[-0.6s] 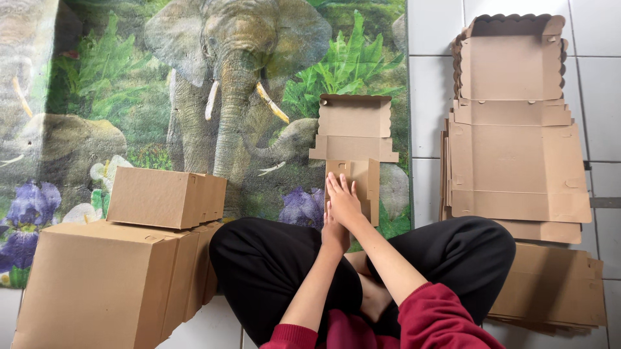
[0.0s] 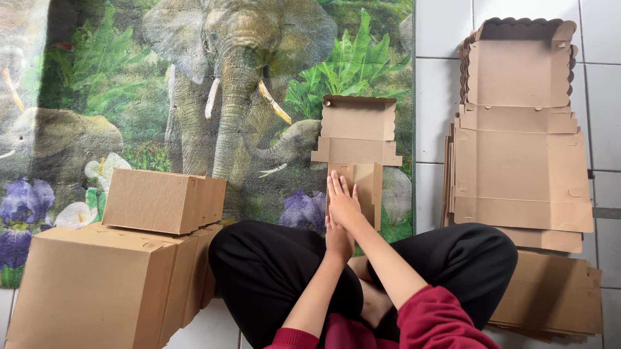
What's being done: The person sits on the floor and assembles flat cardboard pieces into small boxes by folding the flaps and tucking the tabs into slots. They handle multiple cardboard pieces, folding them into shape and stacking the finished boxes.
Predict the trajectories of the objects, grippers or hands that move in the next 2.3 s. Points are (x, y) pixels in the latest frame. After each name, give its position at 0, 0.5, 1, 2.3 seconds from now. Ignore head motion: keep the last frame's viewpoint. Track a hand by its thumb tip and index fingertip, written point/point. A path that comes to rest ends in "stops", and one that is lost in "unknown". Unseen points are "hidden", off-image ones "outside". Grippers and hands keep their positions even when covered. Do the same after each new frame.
left hand: (349, 240)/(346, 213) (345, 232)/(343, 212) (346, 240)/(344, 218) (347, 220)/(332, 209)
right hand: (334, 207)/(329, 178) (335, 204)/(327, 175) (338, 208)/(328, 182) (346, 243)/(347, 226)

